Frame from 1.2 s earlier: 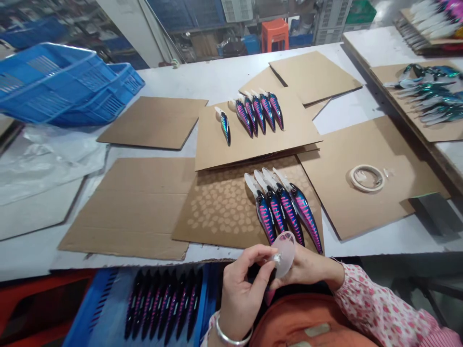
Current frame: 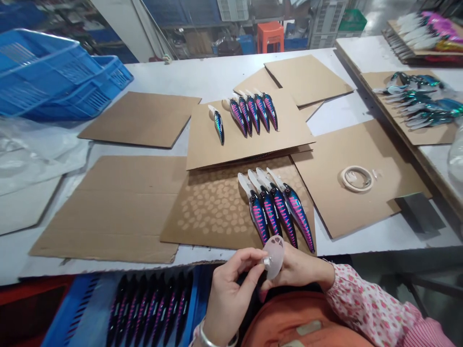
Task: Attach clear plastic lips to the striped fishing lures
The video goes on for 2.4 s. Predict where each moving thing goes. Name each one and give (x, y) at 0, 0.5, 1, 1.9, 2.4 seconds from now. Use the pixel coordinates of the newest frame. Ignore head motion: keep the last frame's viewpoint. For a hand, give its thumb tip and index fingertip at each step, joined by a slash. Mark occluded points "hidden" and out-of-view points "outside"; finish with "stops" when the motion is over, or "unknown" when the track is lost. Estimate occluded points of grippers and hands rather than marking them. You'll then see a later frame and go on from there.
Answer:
striped fishing lure with clear lip: (270, 266) (271, 267) (268, 267) (274, 254) (261, 251)
left hand: (261, 265)/(263, 258) (261, 266)/(268, 260) (260, 264)/(261, 255) (260, 291)/(256, 251) (257, 279)/(248, 258)

